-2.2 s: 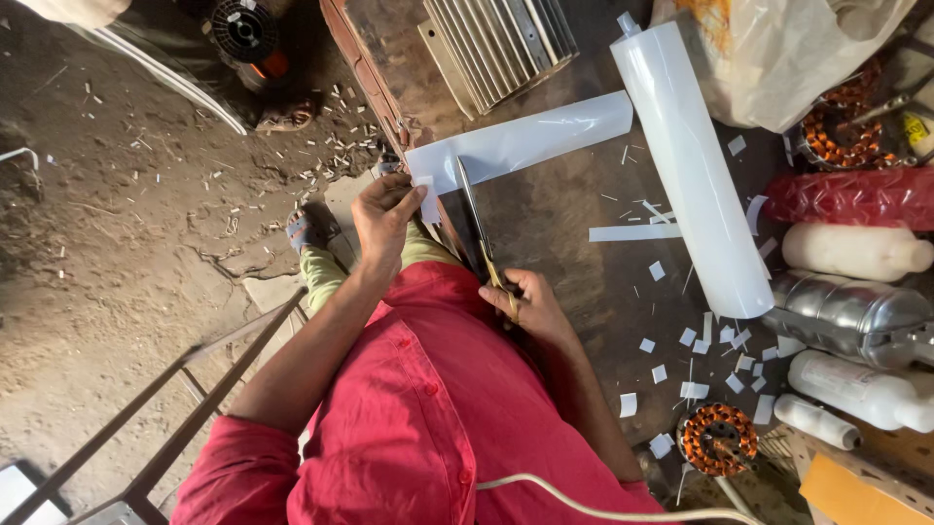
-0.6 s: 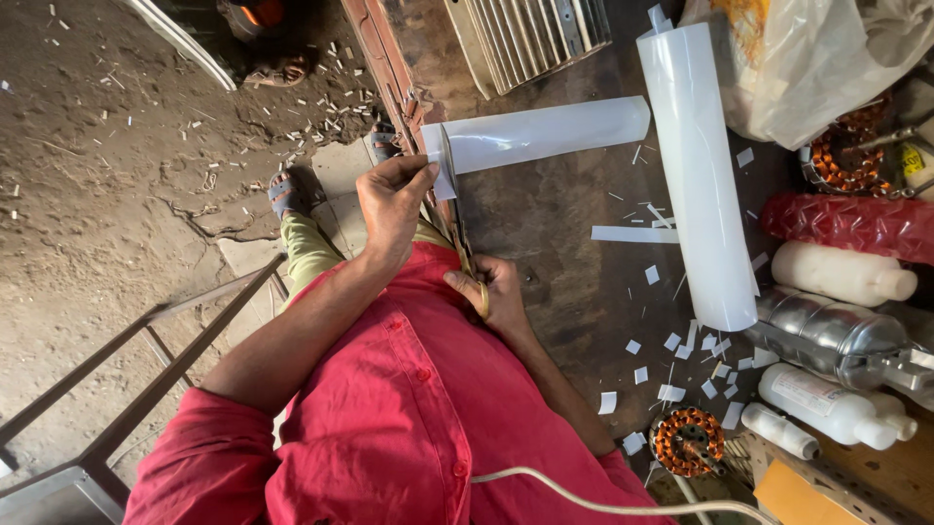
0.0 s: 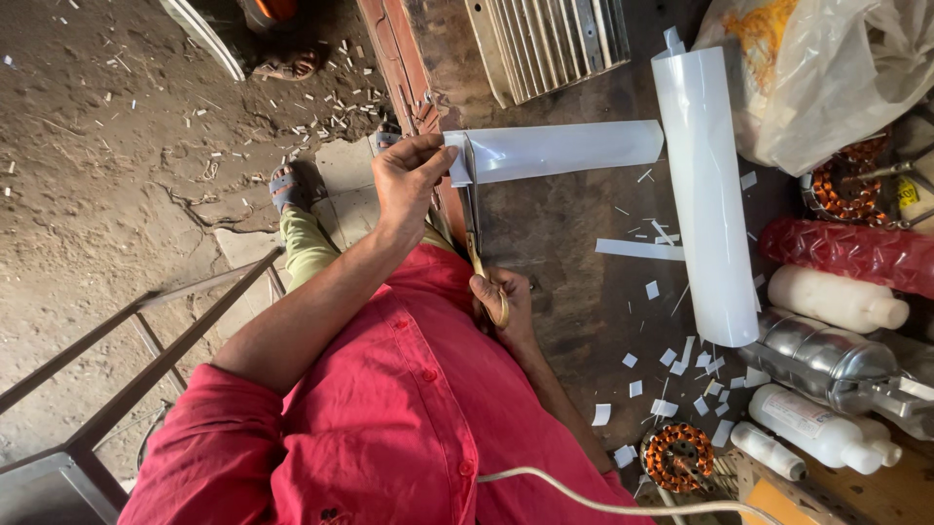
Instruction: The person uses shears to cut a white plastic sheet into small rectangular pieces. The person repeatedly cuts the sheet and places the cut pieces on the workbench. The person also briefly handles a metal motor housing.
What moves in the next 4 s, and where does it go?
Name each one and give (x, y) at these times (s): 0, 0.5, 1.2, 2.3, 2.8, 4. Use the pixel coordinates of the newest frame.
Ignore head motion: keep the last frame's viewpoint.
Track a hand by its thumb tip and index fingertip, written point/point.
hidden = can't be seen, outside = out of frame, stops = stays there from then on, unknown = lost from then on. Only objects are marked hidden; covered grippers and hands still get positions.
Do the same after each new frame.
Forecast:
brass-handled shears: (473, 236) (473, 232) (477, 232) (511, 249) (513, 221) (507, 238)
wide white plastic strip: (555, 149) (558, 152) (567, 155) (546, 140) (546, 140) (557, 129)
small white plastic template piece: (458, 166) (461, 171) (467, 168) (630, 222) (452, 205) (483, 169)
left hand: (452, 150)/(446, 140) (453, 154)/(450, 145) (459, 153)/(458, 144) (638, 200)/(652, 187) (447, 184)/(448, 176) (475, 155)/(473, 146)
right hand: (477, 276)/(484, 302) (481, 269)/(481, 291) (463, 269)/(483, 290) (498, 271)/(500, 275) (501, 270)/(506, 282) (535, 293)/(501, 300)

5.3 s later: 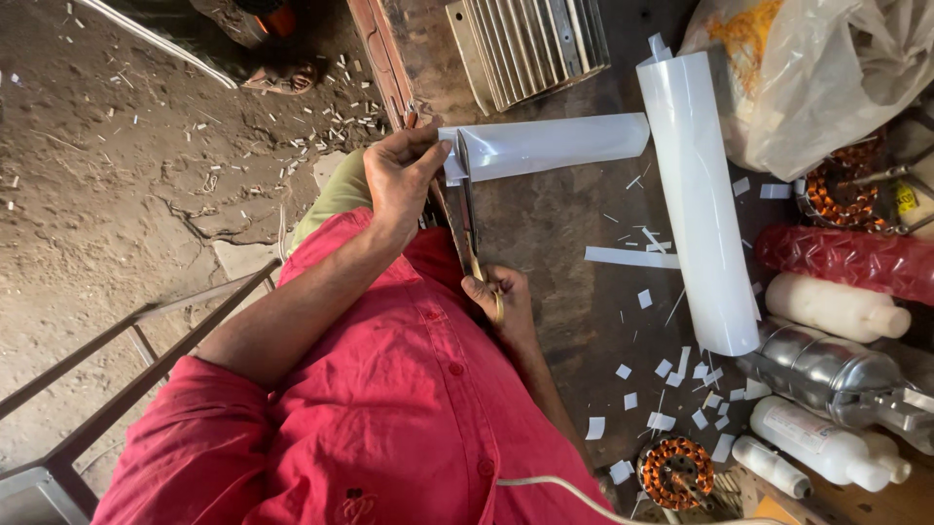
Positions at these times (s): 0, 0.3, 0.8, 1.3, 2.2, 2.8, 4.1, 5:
brass-handled shears: (471, 241) (472, 233) (471, 241) (529, 274) (483, 240) (495, 268) (469, 245) (473, 243)
wide white plastic strip: (544, 146) (549, 141) (553, 152) (600, 152) (520, 134) (528, 134) (535, 148) (536, 149)
small white plastic template piece: (452, 165) (457, 166) (452, 171) (839, 216) (429, 194) (445, 174) stops
cut white plastic rectangle: hidden hidden (448, 142) (885, 208) hidden hidden hidden hidden
left hand: (446, 142)/(440, 126) (447, 144)/(445, 136) (443, 150)/(441, 142) (857, 190)/(870, 175) (430, 181)/(425, 171) (438, 161)/(434, 154) (442, 156)/(438, 149) (445, 158)/(441, 146)
right hand: (465, 278)/(486, 299) (473, 268)/(489, 290) (455, 273)/(472, 290) (515, 287)/(511, 285) (481, 284)/(484, 297) (532, 326)/(506, 326) (463, 281)/(483, 302) (475, 272)/(489, 297)

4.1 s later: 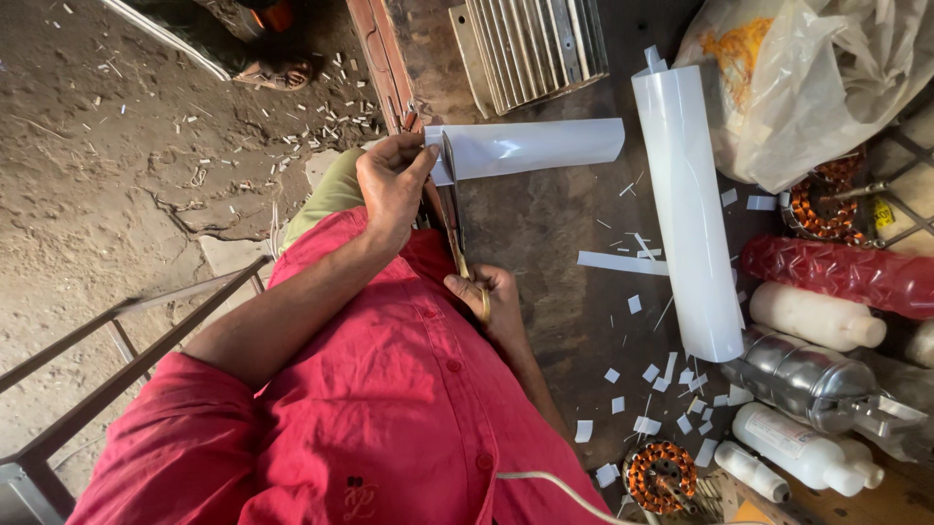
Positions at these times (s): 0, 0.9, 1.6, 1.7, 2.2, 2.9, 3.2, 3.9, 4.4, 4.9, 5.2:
brass-handled shears: (455, 241) (460, 238) (461, 246) (476, 243) (532, 244) (478, 241) (478, 239) (499, 249) (480, 240) stops
wide white plastic strip: (525, 147) (526, 147) (547, 147) (547, 147) (547, 147) (547, 147) (524, 150) (553, 145) (555, 153) (552, 157) (548, 161)
small white plastic template piece: (439, 165) (441, 168) (450, 175) (512, 191) (688, 203) (418, 188) (435, 183) (473, 167) (477, 178) (472, 182) (472, 169)
cut white plastic rectangle: hidden hidden (448, 144) (517, 157) (716, 185) hidden hidden hidden hidden hidden hidden
left hand: (433, 149)/(429, 142) (435, 150)/(432, 139) (449, 150)/(446, 138) (515, 158)/(510, 134) (706, 184)/(720, 176) (423, 177)/(422, 167) (431, 169)/(424, 163) (467, 151)/(462, 142) (472, 161)/(468, 154) (468, 165)/(464, 157) (467, 147)/(461, 137)
right hand: (448, 276)/(467, 299) (461, 266)/(474, 294) (452, 272)/(463, 290) (469, 269)/(475, 283) (517, 295)/(514, 305) (476, 283)/(482, 296) (474, 281)/(478, 293) (525, 307)/(494, 311) (485, 274)/(485, 292) (462, 278)/(473, 295) (469, 284)/(481, 303)

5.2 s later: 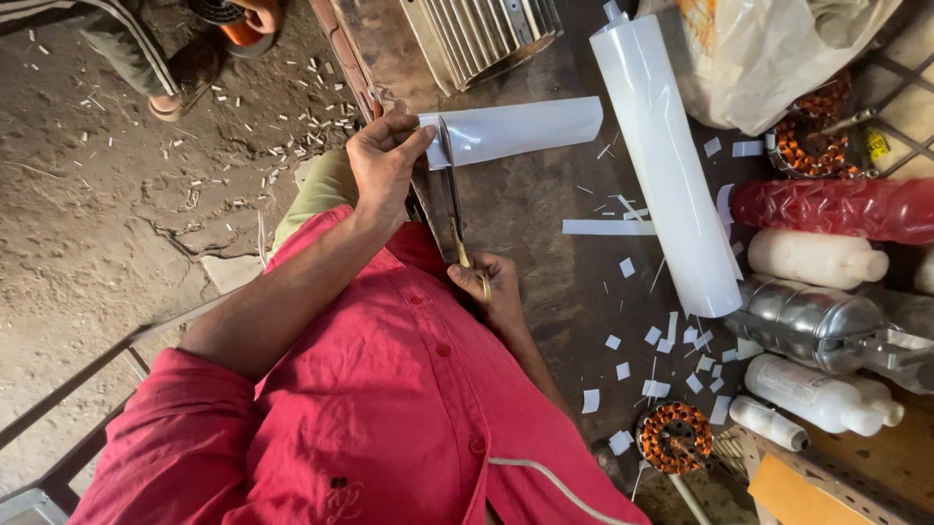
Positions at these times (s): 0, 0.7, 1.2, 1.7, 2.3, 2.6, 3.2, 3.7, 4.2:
brass-handled shears: (455, 226) (454, 224) (454, 234) (504, 241) (481, 222) (472, 217) (486, 249) (460, 225) (460, 233)
wide white plastic strip: (511, 130) (511, 131) (530, 123) (530, 123) (530, 123) (481, 112) (494, 115) (503, 123) (504, 124)
small white plastic template piece: (436, 150) (435, 156) (444, 160) (755, 135) (413, 194) (414, 173) (433, 167) (440, 169) (442, 173)
cut white plastic rectangle: hidden hidden (438, 130) (830, 172) hidden hidden hidden hidden hidden
left hand: (427, 129)/(420, 120) (428, 136)/(422, 126) (438, 139)/(434, 129) (779, 121)/(787, 109) (414, 176)/(418, 167) (412, 163)/(403, 155) (421, 154)/(415, 144) (429, 153)/(427, 143) (431, 158)/(430, 150)
right hand: (452, 268)/(468, 285) (447, 258)/(466, 277) (445, 261)/(454, 275) (493, 268)/(491, 273) (480, 262)/(487, 277) (471, 260)/(477, 271) (525, 298)/(502, 309) (478, 258)/(481, 278) (453, 266)/(471, 281)

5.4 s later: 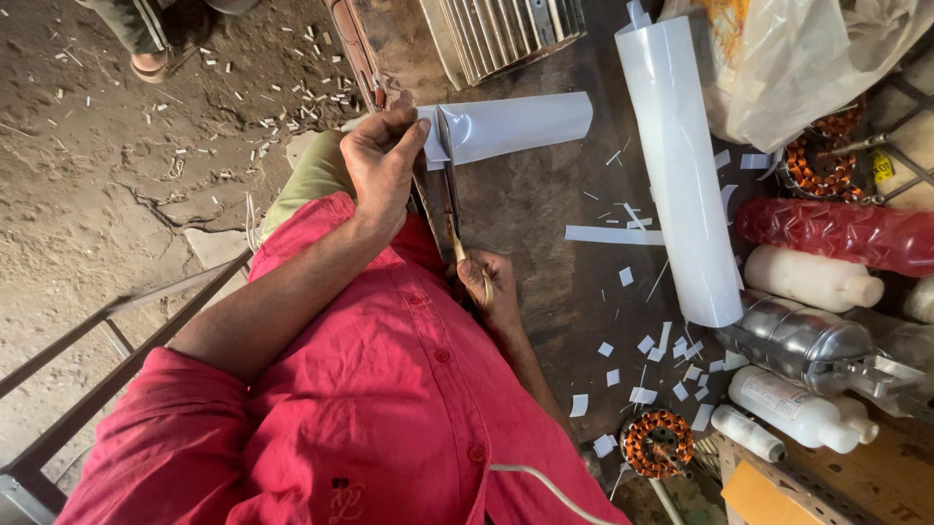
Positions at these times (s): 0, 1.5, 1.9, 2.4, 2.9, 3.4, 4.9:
brass-handled shears: (452, 222) (502, 264) (514, 241) (481, 228) (471, 226) (477, 227) (468, 218)
wide white plastic strip: (505, 125) (591, 144) (591, 144) (528, 115) (488, 121) (490, 125) (524, 124)
small white plastic template piece: (433, 150) (811, 189) (626, 200) (437, 211) (396, 174) (421, 162) (458, 164)
left hand: (422, 123)/(417, 113) (838, 171)/(859, 159) (506, 171)/(518, 161) (441, 190)/(447, 182) (400, 158)/(402, 143) (419, 147)/(412, 138) (453, 145)/(448, 131)
right hand: (463, 262)/(455, 282) (486, 283)/(488, 290) (502, 287)/(501, 297) (476, 270)/(482, 287) (467, 272)/(472, 286) (480, 275)/(475, 288) (472, 260)/(475, 278)

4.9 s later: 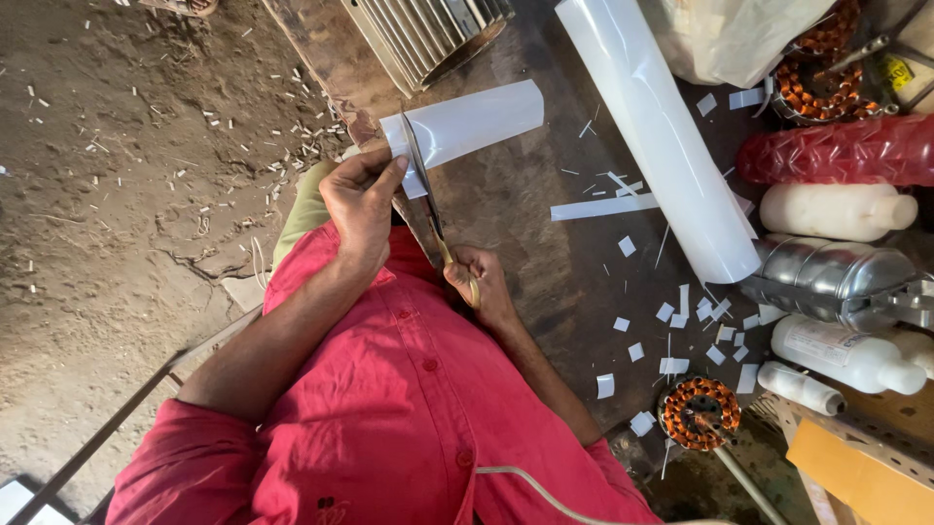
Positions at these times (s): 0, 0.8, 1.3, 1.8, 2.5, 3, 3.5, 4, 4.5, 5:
brass-handled shears: (436, 226) (439, 237) (442, 232) (442, 230) (488, 247) (499, 235) (479, 231) (478, 233) (464, 235) (461, 235)
wide white plastic strip: (463, 124) (468, 136) (470, 137) (477, 138) (566, 140) (566, 140) (508, 132) (506, 134) (437, 136) (431, 140)
small white plastic template piece: (412, 178) (409, 168) (413, 167) (417, 171) (794, 114) hidden hidden hidden (371, 217) (382, 193)
cut white plastic rectangle: hidden hidden hidden hidden (771, 93) (743, 117) stops
left hand: (401, 161)/(395, 149) (398, 148)/(389, 135) (404, 151)/(396, 139) (407, 155)/(400, 141) (808, 94)/(827, 74) (448, 192)/(463, 173) (417, 207)/(421, 197) (423, 206)/(431, 199) (375, 198)/(375, 190) (374, 179)/(369, 173)
right hand: (447, 267)/(460, 283) (438, 278)/(467, 294) (447, 275)/(470, 291) (434, 275)/(456, 289) (477, 279)/(481, 288) (494, 292)/(497, 297) (478, 279)/(480, 287) (480, 277)/(481, 288) (467, 278)/(469, 287) (464, 280)/(467, 289)

